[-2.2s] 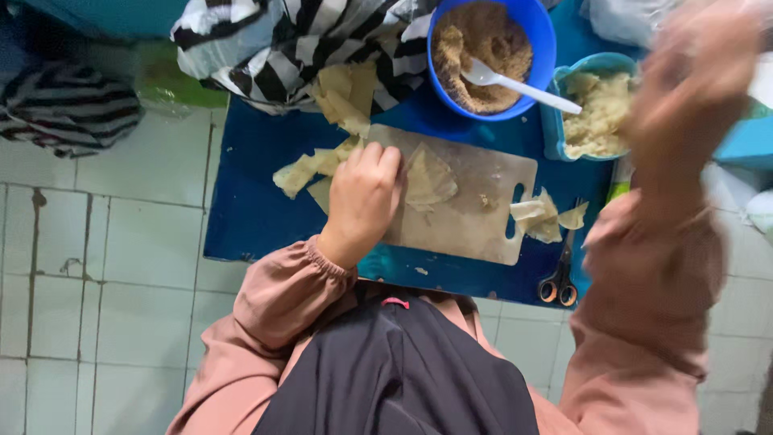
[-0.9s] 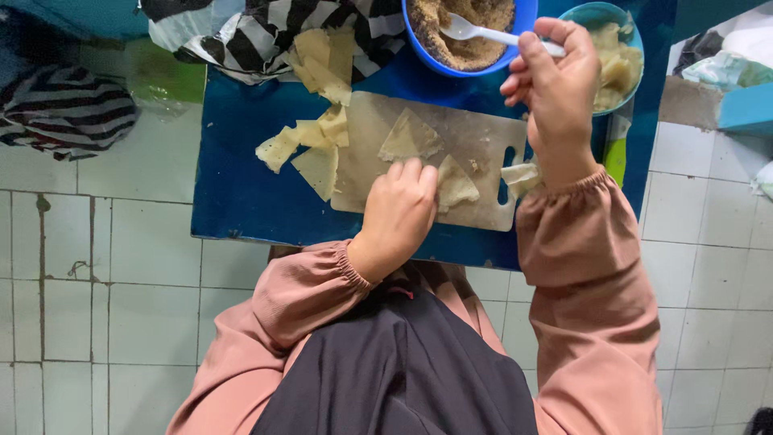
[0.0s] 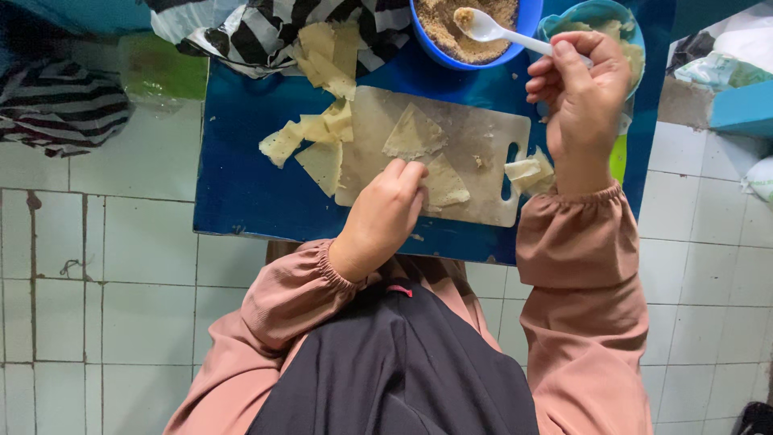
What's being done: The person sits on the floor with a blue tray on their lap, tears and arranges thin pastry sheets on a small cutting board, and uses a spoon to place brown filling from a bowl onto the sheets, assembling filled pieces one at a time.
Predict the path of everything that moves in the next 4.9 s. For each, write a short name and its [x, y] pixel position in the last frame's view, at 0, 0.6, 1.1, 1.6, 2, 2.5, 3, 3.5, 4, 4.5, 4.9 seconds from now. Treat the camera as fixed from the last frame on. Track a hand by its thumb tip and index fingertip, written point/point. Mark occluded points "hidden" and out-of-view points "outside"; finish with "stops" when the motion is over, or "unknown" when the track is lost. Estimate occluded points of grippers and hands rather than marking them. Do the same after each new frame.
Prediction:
white plastic spoon: [517, 37] [477, 207] [509, 133] [489, 33] stops
left hand: [422, 192]/[423, 176] [421, 196]/[425, 166] [428, 195]/[433, 168] [435, 197]/[432, 191] [435, 198]/[432, 187] [432, 200]/[436, 188] [424, 204]/[426, 194] [421, 195]/[424, 190] [424, 189]/[427, 182] [422, 201]/[425, 188] [413, 211]/[429, 173]
right hand: [565, 41]/[560, 41] [505, 231]/[509, 224] [532, 178]/[535, 169] [470, 183]/[488, 189] [470, 189]/[473, 185] [451, 198]/[451, 186] [448, 194]/[452, 191] [446, 194]/[450, 187] [448, 187]/[455, 179] [443, 202]/[450, 196] [448, 208]/[449, 182]

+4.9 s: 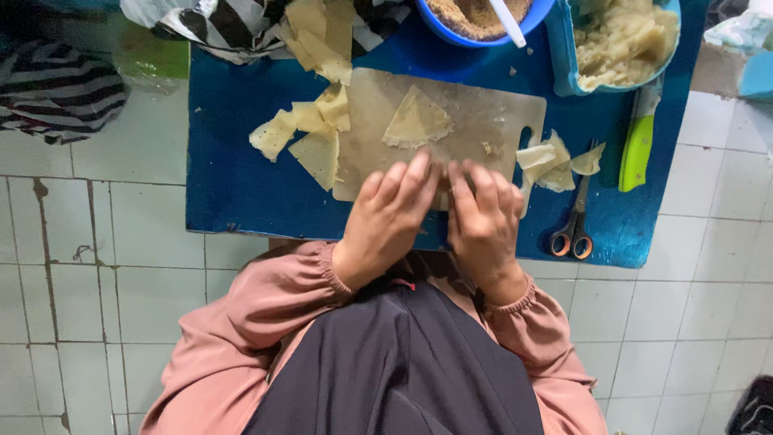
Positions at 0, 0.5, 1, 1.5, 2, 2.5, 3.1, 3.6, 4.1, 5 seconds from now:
white plastic spoon: [504, 16] [504, 16] [504, 16] outside outside outside [503, 153] [445, 194] outside outside
triangular pastry sheet: [443, 184] [441, 161] hidden hidden hidden hidden hidden hidden hidden hidden
triangular pastry sheet: [417, 120] [417, 120] [428, 112] [478, 114] [442, 165] [426, 161] [422, 164] [420, 158] [430, 163] [426, 150]
left hand: [417, 201]/[433, 161] [393, 146]/[388, 110] [405, 133]/[403, 118] [469, 144]/[476, 116] [421, 165]/[422, 141] [410, 166]/[407, 143] [400, 174]/[400, 147] [401, 170]/[402, 138] [413, 175]/[417, 158] [417, 178]/[425, 148]
right hand: [454, 197]/[455, 169] [444, 170]/[448, 153] unknown

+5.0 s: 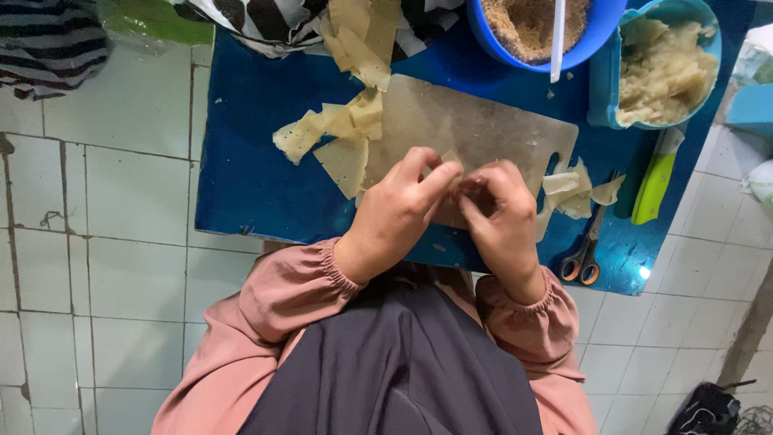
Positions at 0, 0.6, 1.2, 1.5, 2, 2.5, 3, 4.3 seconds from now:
triangular pastry sheet: [452, 169] [448, 170] [448, 168] [447, 166] [449, 168] [445, 184] hidden hidden
left hand: [440, 196]/[454, 170] [423, 206]/[434, 191] [423, 190]/[426, 184] [440, 180]/[428, 174] [429, 184]/[430, 178] [434, 194]/[431, 174] [429, 212]/[456, 178] [302, 126]/[283, 104]
right hand: [461, 195]/[468, 184] [455, 189]/[463, 186] [454, 194]/[458, 183] [456, 177]/[462, 169] [450, 185]/[459, 175] [451, 201]/[455, 189] [456, 211]/[457, 186] outside

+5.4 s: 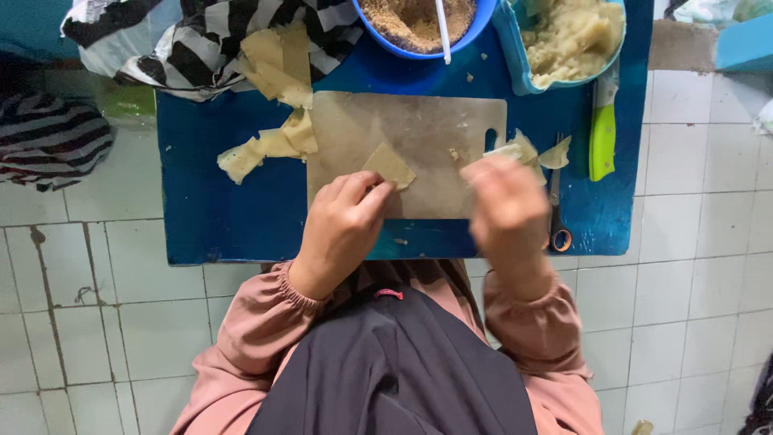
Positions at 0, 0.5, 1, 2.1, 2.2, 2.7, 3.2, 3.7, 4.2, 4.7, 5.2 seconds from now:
white plastic spoon: [442, 21] [442, 21] [442, 21] [442, 21] [442, 21] [442, 21] [442, 21] [442, 21] [442, 21] outside outside
triangular pastry sheet: [389, 167] [375, 162] [375, 162] [375, 162] [380, 160] [389, 176] [369, 165] [368, 172] [387, 165] [387, 169] [378, 163]
curled pastry scrap: [507, 153] [471, 163] [405, 197] [379, 196] [384, 191] [392, 189] [375, 177] hidden hidden hidden hidden
left hand: [379, 202]/[391, 184] [448, 215]/[436, 155] [398, 212]/[401, 194] [372, 188]/[366, 183] [375, 176]/[367, 175] [375, 175]/[371, 174] [360, 167]/[353, 154] [378, 175]/[353, 156] [383, 173]/[357, 156] [381, 171]/[362, 152] [377, 168]/[364, 153]
right hand: [486, 188]/[469, 168] [478, 172]/[486, 166] [433, 198]/[432, 172] [403, 188]/[411, 165] [404, 178]/[415, 157] [537, 106]/[548, 74] [540, 106]/[549, 83] [418, 162]/[377, 128] [550, 119]/[566, 47] [461, 52]/[444, 1] outside

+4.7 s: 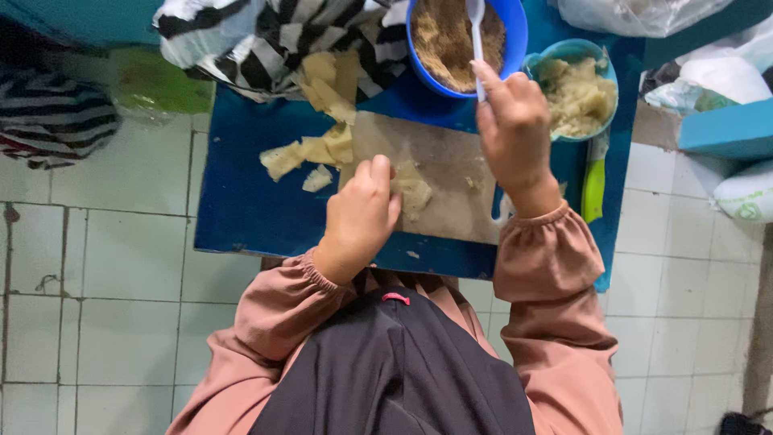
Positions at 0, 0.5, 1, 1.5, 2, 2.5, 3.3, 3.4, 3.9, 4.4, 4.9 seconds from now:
white plastic spoon: [477, 43] [495, 63] [501, 51] [516, 63] [469, 182] [443, 211] [506, 58] [491, 44] [477, 71] stops
left hand: [400, 193]/[387, 174] [399, 189]/[390, 174] [395, 189]/[391, 171] [392, 190]/[392, 170] [388, 190]/[387, 167] [390, 194]/[387, 164] [399, 197]/[399, 176] [401, 195]/[399, 181] [397, 205]/[408, 196] [403, 205]/[411, 197] [401, 197]/[398, 191]
right hand: [483, 103]/[477, 63] [525, 65]/[511, 61] [528, 32]/[511, 42] [561, 48]/[540, 53] [518, 178]/[496, 177] [468, 231]/[461, 222] [545, 56]/[549, 54] [520, 35]/[536, 30] [426, 194]/[436, 194] [428, 196]/[436, 192] [423, 201]/[417, 192]

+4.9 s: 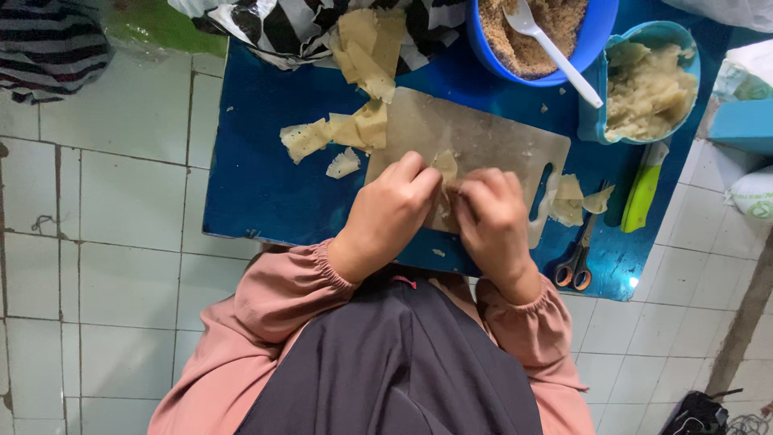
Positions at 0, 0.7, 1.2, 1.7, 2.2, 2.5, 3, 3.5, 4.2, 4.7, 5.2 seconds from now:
triangular pastry sheet: [446, 173] [445, 170] [443, 166] [441, 166] [445, 165] [445, 161] [445, 160] [445, 151] hidden hidden hidden
small pastry scrap: [569, 191] [569, 191] [569, 191] [569, 191] [569, 191] [569, 191] [569, 191] [569, 191] [569, 191] [565, 198] [498, 209]
left hand: [434, 191]/[433, 186] [430, 191]/[429, 182] [428, 186]/[428, 180] [415, 198]/[426, 182] [427, 179]/[427, 169] [423, 184]/[428, 172] [421, 196]/[434, 160] [384, 165]/[398, 111] [388, 189]/[391, 141] [456, 213]/[475, 181] [472, 207]/[486, 181]
right hand: [457, 196]/[453, 187] [449, 195]/[452, 186] [449, 183]/[457, 176] [450, 184]/[456, 175] [452, 181]/[457, 175] [452, 177]/[457, 169] [453, 193]/[455, 159] [447, 170]/[457, 134] unknown

